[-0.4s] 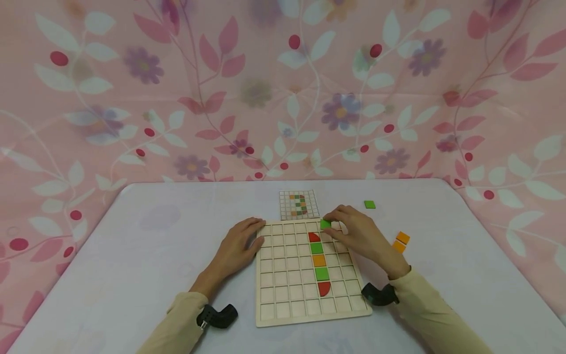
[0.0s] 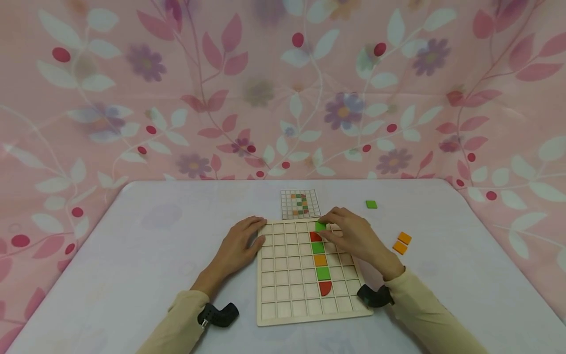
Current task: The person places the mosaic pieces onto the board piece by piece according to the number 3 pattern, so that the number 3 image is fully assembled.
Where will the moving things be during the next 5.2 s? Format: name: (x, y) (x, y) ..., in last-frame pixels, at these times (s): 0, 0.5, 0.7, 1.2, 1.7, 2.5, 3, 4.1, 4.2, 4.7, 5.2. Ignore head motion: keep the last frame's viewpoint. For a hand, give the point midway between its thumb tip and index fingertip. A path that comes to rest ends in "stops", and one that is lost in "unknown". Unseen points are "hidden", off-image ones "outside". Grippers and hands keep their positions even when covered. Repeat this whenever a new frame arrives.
green square tile: (320, 227) (310, 232) (307, 233) (304, 235) stops
right hand: (318, 231) (307, 235) (303, 237) (301, 239) (300, 239) (300, 240) (301, 240) (348, 224) (351, 224) (362, 223) (362, 225)

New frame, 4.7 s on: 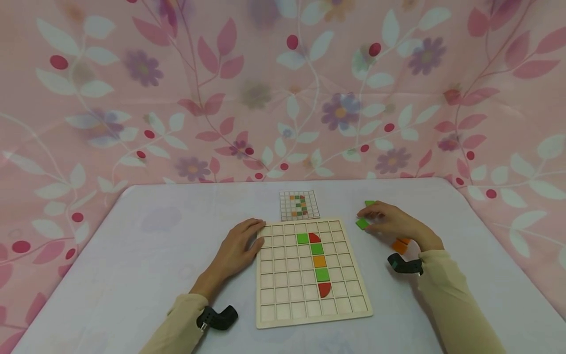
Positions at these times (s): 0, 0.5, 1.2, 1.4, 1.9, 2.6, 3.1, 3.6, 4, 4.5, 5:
green square tile: (362, 224) (362, 225) (364, 224) (362, 222) (350, 225) (332, 236) (320, 245) (312, 254) (308, 259) stops
right hand: (361, 224) (361, 225) (363, 225) (362, 225) (349, 227) (330, 239) (318, 250) (311, 260) (307, 264) stops

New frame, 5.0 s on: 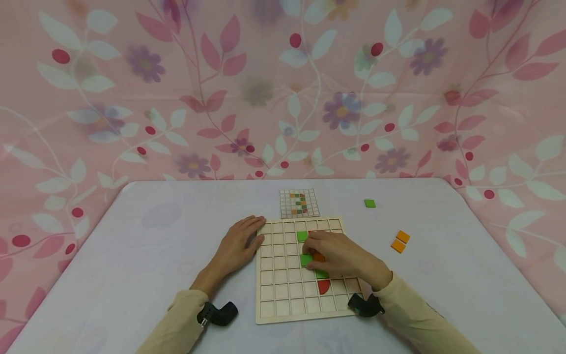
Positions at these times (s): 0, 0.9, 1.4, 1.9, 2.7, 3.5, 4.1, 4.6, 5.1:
right hand: (304, 265) (304, 265) (305, 266) (305, 265) (328, 232) (362, 203) (369, 204) (370, 208) (370, 212)

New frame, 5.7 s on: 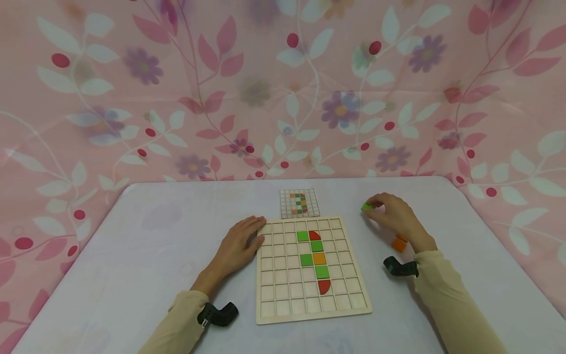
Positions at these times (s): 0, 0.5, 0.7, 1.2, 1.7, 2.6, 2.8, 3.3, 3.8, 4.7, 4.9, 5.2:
green square tile: (367, 207) (351, 210) (346, 215) (334, 232) (324, 248) (314, 271) (313, 276) (312, 284) (312, 285) stops
right hand: (366, 210) (349, 213) (344, 219) (331, 236) (322, 253) (311, 277) (309, 280) (306, 288) stops

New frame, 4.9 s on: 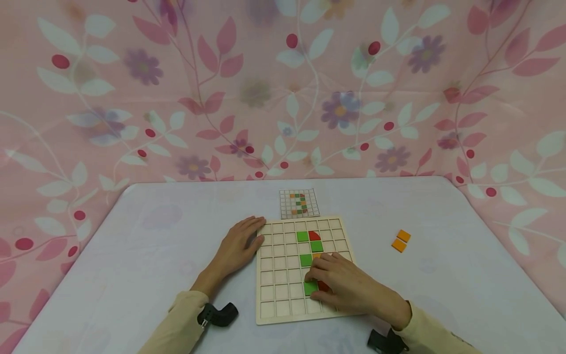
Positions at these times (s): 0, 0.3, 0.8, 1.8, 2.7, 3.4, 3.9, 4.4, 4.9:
right hand: (305, 293) (306, 293) (305, 293) (327, 260) (366, 236) (401, 237) stops

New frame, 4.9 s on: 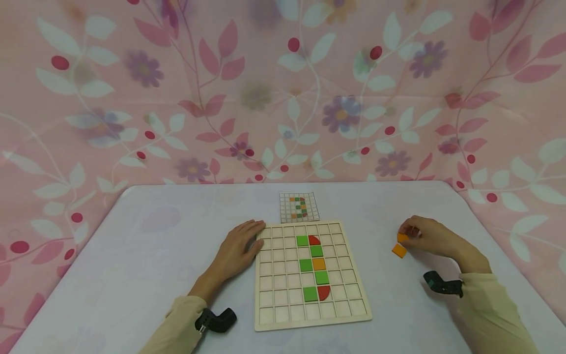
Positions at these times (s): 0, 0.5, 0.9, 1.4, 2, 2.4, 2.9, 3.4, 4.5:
orange square tile: (402, 238) (402, 237) (396, 232) (388, 225) (371, 226) (361, 229) (343, 230) (326, 233) (289, 239)
right hand: (401, 242) (402, 241) (395, 234) (386, 229) (369, 229) (359, 232) (341, 233) (323, 238) (286, 243)

